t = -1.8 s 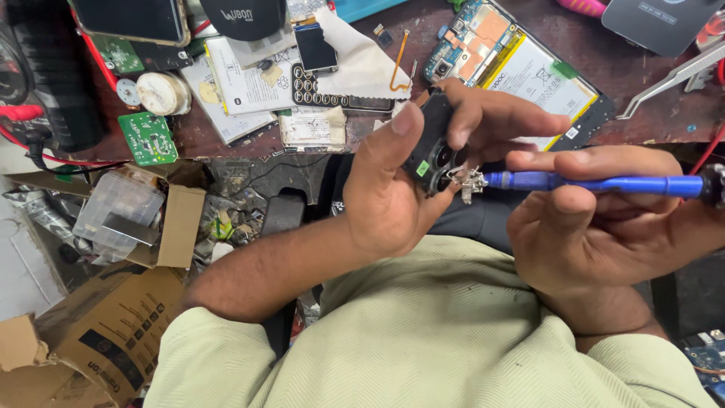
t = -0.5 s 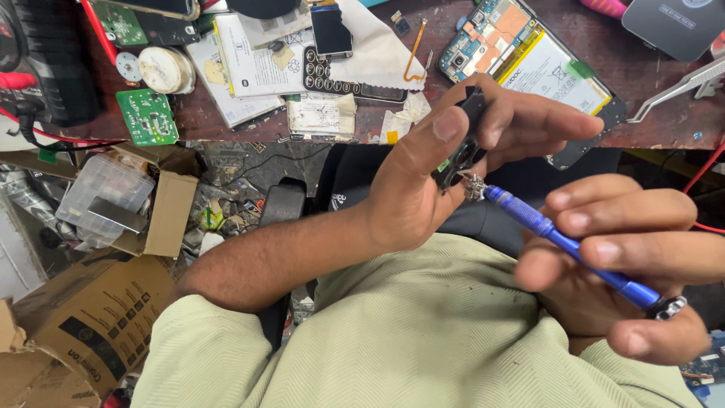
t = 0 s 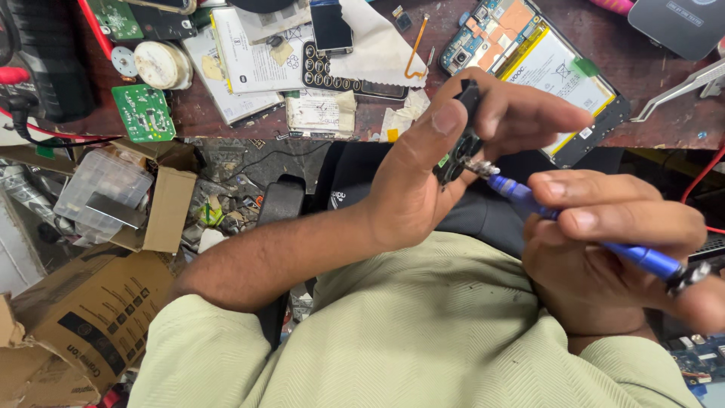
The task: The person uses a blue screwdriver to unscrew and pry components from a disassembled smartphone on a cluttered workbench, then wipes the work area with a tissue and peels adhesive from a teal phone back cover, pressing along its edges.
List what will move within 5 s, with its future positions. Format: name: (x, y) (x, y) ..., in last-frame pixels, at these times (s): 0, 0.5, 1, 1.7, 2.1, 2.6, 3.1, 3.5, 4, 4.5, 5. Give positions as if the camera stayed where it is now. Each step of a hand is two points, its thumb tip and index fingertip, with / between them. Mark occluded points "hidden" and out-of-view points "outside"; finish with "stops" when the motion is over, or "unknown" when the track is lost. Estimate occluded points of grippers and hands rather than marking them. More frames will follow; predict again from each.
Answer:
blue precision screwdriver: (583, 227) (676, 145) (669, 141) (544, 152) (516, 150) (466, 146) (467, 144) (468, 143) (470, 142) (618, 99) (667, 85)
black plastic motherboard cover with camera lenses: (460, 134) (417, 125) (460, 147) (460, 140) (459, 139) (457, 128) (453, 127) (456, 130) (452, 129) (464, 137) (462, 230)
left hand: (445, 110)/(477, 146) (407, 145)/(412, 114) (452, 169)/(454, 158) (448, 161)/(446, 155) (449, 171)/(447, 153) (457, 178)/(452, 152) (452, 186)/(451, 156) (454, 185)/(451, 158) (455, 179)/(448, 152) (448, 178)/(446, 155) (444, 208)/(450, 202)
right hand: (572, 218)/(637, 221) (722, 174)/(703, 148) (679, 155)/(677, 148) (518, 155)/(647, 122) (486, 145)/(575, 115) (468, 157)/(459, 162) (476, 146)/(480, 150) (470, 144)/(493, 142) (479, 140)/(496, 142) (622, 97)/(697, 50) (675, 87)/outside

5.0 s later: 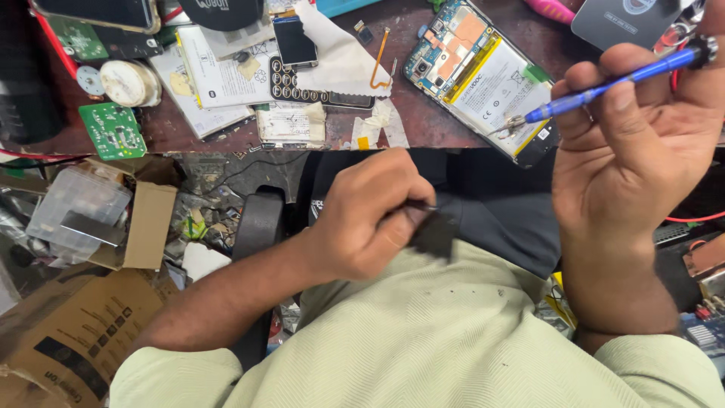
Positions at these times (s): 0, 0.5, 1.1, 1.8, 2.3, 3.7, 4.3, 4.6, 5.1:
blue precision screwdriver: (612, 87) (537, 129) (611, 99) (636, 91) (616, 53) (575, 70) stops
black plastic motherboard cover with camera lenses: (433, 231) (419, 220) (391, 203) (439, 237) (460, 236) (526, 146) (586, 9) (581, 13) (581, 13)
white cleaning cloth: (344, 60) (344, 60) (344, 60) (344, 60) (344, 60) (344, 60) (345, 55) (423, 77) (420, 124)
orange flex cable with teal side button: (378, 60) (378, 60) (378, 60) (378, 60) (378, 60) (378, 60) (387, 56) (444, 118) (432, 99)
left hand: (414, 211)/(420, 204) (439, 182)/(432, 168) (398, 141)/(388, 141) (474, 179)/(463, 168) (491, 243)/(467, 226) (444, 143)/(419, 150) (383, 95)/(384, 82) (429, 137)/(425, 120) (406, 125)/(413, 114)
right hand: (618, 89)/(696, 37) (546, 129)/(622, 50) (622, 94)/(660, 74) (651, 84)/outside (599, 71)/(635, 18) (548, 129)/(575, 64) (626, 37)/(653, 3) (584, 92)/(624, 44) (436, 134)/(446, 115)

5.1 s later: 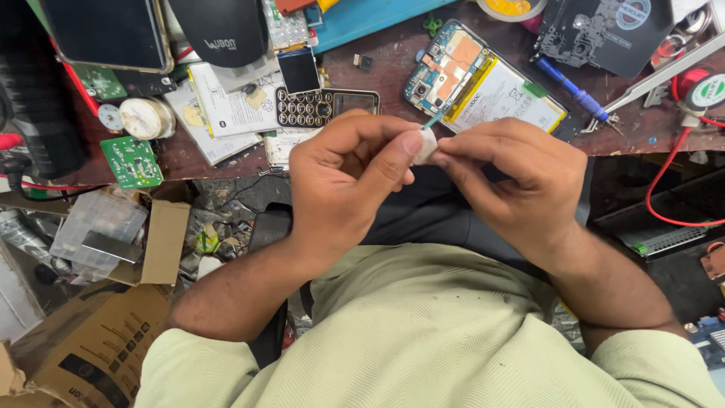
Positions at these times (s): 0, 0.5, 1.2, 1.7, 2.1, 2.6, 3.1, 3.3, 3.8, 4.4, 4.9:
white cleaning cloth: (421, 145) (394, 135) (370, 94) stops
orange flex cable with teal side button: (432, 121) (408, 139) (447, 170) (471, 190) (570, 123) (602, 121) (605, 123) (557, 137) (461, 131) stops
left hand: (408, 147)/(414, 135) (389, 161)/(389, 152) (398, 186)/(402, 175) (453, 203)/(458, 197) (474, 180)/(467, 119) (448, 135)/(443, 94) (449, 138)/(445, 86) (453, 141)/(444, 92) (438, 154)/(421, 111) (446, 150)/(435, 113) (448, 144)/(436, 111)
right hand: (438, 153)/(447, 135) (413, 137)/(407, 119) (519, 155)/(523, 114) (493, 192)/(489, 169) (563, 148)/(555, 153) (592, 138)/(583, 145) (599, 141)/(593, 142) (564, 142)/(569, 134) (481, 138)/(475, 127) (477, 131)/(473, 121) (478, 125)/(475, 119)

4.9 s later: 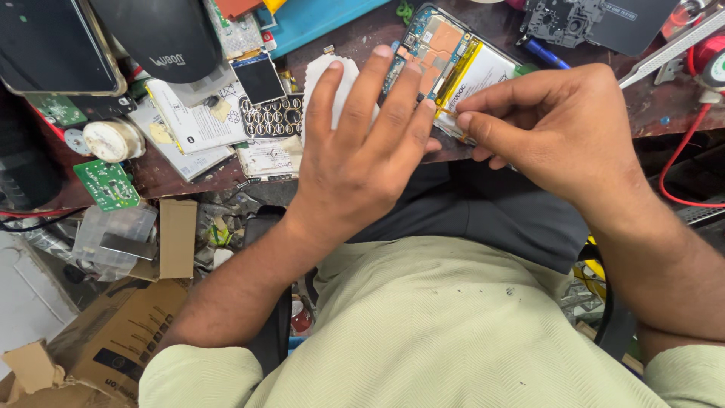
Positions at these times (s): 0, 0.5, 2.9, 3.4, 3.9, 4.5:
right hand: (466, 117)/(464, 109) (465, 118)/(463, 107) (479, 167)/(495, 164) (511, 53)/(530, 27) unknown

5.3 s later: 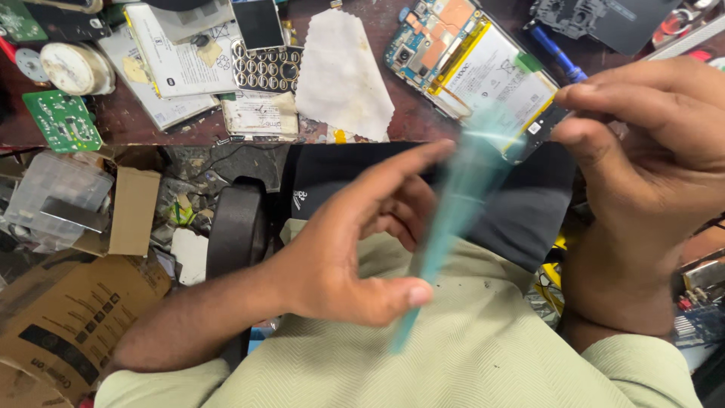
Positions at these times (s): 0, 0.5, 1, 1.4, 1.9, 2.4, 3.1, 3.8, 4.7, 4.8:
orange flex cable with teal side button: (457, 102) (457, 102) (450, 101) (444, 110) (418, 115) (413, 121) (410, 129) (403, 129) (396, 142) (395, 142)
teal phone back cover: (451, 221) (386, 166) (400, 164) (422, 153) (424, 164) (425, 169) (425, 184) (408, 176) (402, 201) (402, 201)
left hand: (422, 296)/(435, 146) (400, 235)/(370, 113) (413, 229)/(383, 111) (434, 217)/(407, 117) (447, 227)/(404, 126) (451, 230)/(403, 127) (456, 239)/(402, 143) (440, 235)/(381, 139) (448, 243)/(378, 156) (449, 242)/(378, 159)
right hand: (552, 116)/(580, 101) (467, 121)/(472, 112) (458, 115)/(467, 114) (446, 122)/(459, 117) (439, 134)/(444, 118) (437, 139)/(436, 121) (435, 148)/(432, 132) (429, 144)/(428, 129) (420, 156)/(419, 144) (419, 156)/(417, 144)

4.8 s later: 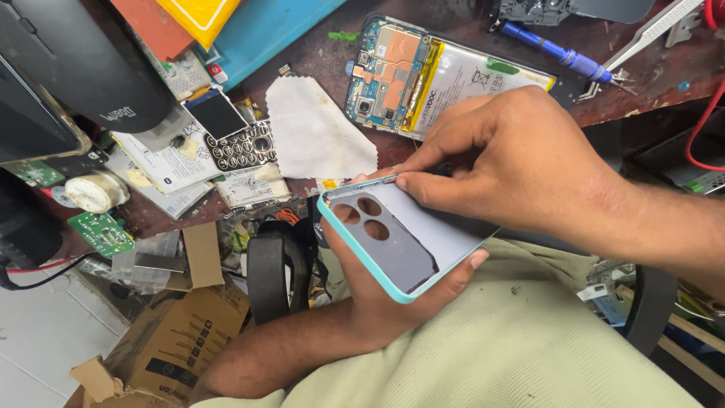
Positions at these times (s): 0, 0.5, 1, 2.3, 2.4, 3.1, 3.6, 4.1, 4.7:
teal phone back cover: (410, 230) (410, 228) (416, 234) (402, 231) (401, 229) (403, 232) (407, 229) (406, 256) (403, 249)
left hand: (470, 261)/(375, 195) (474, 255)/(374, 193) (483, 261)/(400, 203) (457, 285)/(446, 216) (457, 284)/(447, 216) (458, 288)/(452, 212) (455, 291)/(446, 215) (466, 292)/(466, 226) (465, 286)/(467, 223)
right hand: (412, 189)/(409, 174) (413, 180)/(409, 169) (404, 186)/(391, 171) (384, 179)/(388, 187) (381, 178)/(384, 186) (389, 183)/(395, 180) (400, 188)/(395, 183) (396, 190)/(394, 188) (403, 189)/(388, 176)

